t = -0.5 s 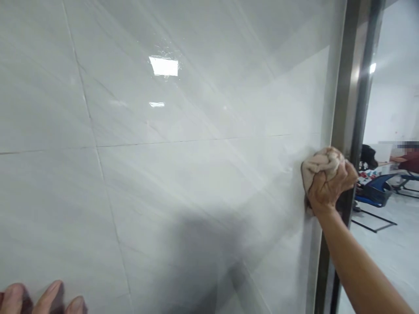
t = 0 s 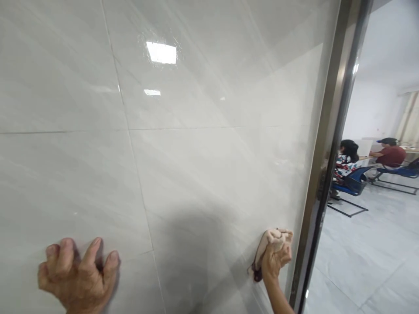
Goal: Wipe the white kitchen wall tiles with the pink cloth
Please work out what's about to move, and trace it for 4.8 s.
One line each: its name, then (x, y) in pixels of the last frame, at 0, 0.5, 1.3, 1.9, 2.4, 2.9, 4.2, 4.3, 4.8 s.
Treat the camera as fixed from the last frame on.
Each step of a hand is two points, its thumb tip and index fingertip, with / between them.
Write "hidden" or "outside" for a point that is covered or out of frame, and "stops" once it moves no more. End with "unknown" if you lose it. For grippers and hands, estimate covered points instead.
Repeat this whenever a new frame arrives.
pink cloth with maroon patch: (272, 248) (266, 256) (260, 210) (304, 170) (242, 208) (289, 167) (248, 226) (245, 239) (273, 150)
right hand: (272, 244)/(284, 237) (262, 254)/(272, 243) (252, 208)/(254, 194) (292, 168)/(300, 154) (237, 226)/(228, 210) (278, 179)/(284, 160) (239, 239)/(238, 230) (239, 249)/(235, 247) (262, 157)/(270, 141)

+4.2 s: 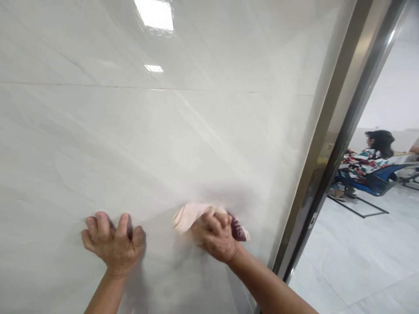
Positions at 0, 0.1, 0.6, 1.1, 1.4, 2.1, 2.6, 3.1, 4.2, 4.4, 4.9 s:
pink cloth with maroon patch: (208, 221) (204, 233) (243, 132) (188, 176) (190, 175) (222, 156) (278, 112) (304, 94) (218, 10) (252, 63) (227, 111)
left hand: (139, 224)/(127, 215) (138, 223)/(128, 214) (139, 224)/(130, 215) (174, 222)/(165, 211) (207, 190)/(204, 170) (238, 177)/(233, 144) (295, 116)/(302, 106) (317, 107)/(328, 81) (269, 28)/outside (277, 81)/(263, 35) (245, 124)/(235, 89)
right hand: (194, 234)/(192, 224) (195, 243)/(188, 241) (230, 141)/(240, 119) (169, 196)/(171, 172) (200, 189)/(197, 170) (271, 153)/(279, 136) (271, 156)/(276, 146) (268, 157)/(272, 151) stops

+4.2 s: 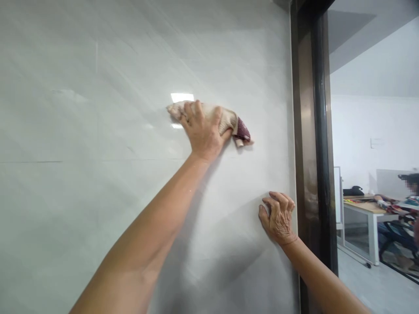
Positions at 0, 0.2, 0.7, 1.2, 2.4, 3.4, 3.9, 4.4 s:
pink cloth with maroon patch: (211, 120) (236, 139) (220, 169) (143, 164) (154, 236) (69, 283) (106, 301) outside
left hand: (239, 128)/(218, 109) (254, 149)/(240, 125) (234, 179)/(224, 155) (167, 169)/(144, 151) (175, 240)/(161, 218) (97, 279)/(63, 271) (118, 311)/(105, 284) outside
right hand: (262, 205)/(264, 202) (262, 206)/(264, 202) (262, 206)/(265, 202) (262, 204)/(263, 200) (254, 215)/(261, 201) (255, 218)/(264, 202) unknown

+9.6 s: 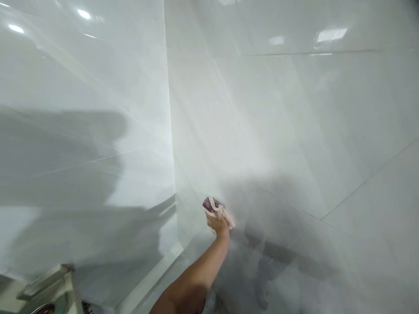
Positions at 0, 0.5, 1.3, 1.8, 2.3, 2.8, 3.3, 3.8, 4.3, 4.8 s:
pink cloth with maroon patch: (218, 212) (254, 220) outside outside hidden hidden hidden hidden hidden hidden

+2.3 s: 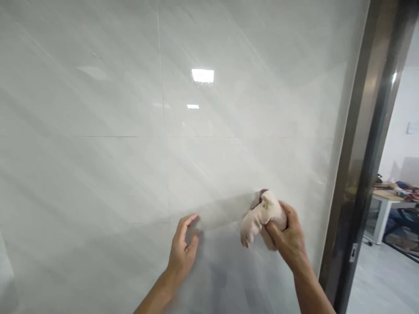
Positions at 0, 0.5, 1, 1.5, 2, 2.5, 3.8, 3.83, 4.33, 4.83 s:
pink cloth with maroon patch: (264, 217) (269, 190) (261, 184) (280, 208) (285, 173) (275, 171) (306, 143) (300, 150) (262, 200) (329, 149)
left hand: (195, 230)/(197, 216) (196, 203)/(198, 191) stops
right hand: (266, 219)/(274, 203) (252, 196)/(262, 180) (247, 193)/(258, 169) (271, 196)/(276, 181) (279, 171)/(297, 154) (274, 165)/(281, 155) (292, 147)/(309, 133) (285, 154)/(301, 141) (262, 205)/(263, 198) (320, 152)/(337, 139)

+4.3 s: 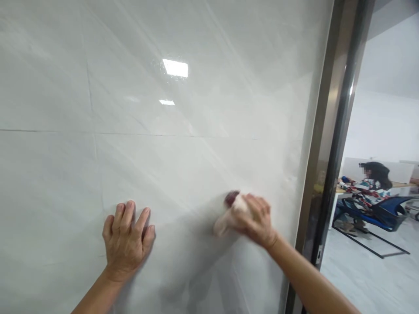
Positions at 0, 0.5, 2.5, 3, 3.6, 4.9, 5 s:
pink cloth with maroon patch: (234, 212) (299, 153) (298, 93) (108, 124) (233, 107) (287, 138) (261, 149)
right hand: (234, 218)/(235, 210) (291, 156)/(306, 143) (279, 85)/(294, 72) (96, 146)/(85, 111) (223, 117)/(226, 101) (269, 141)/(280, 129) (249, 155)/(255, 142)

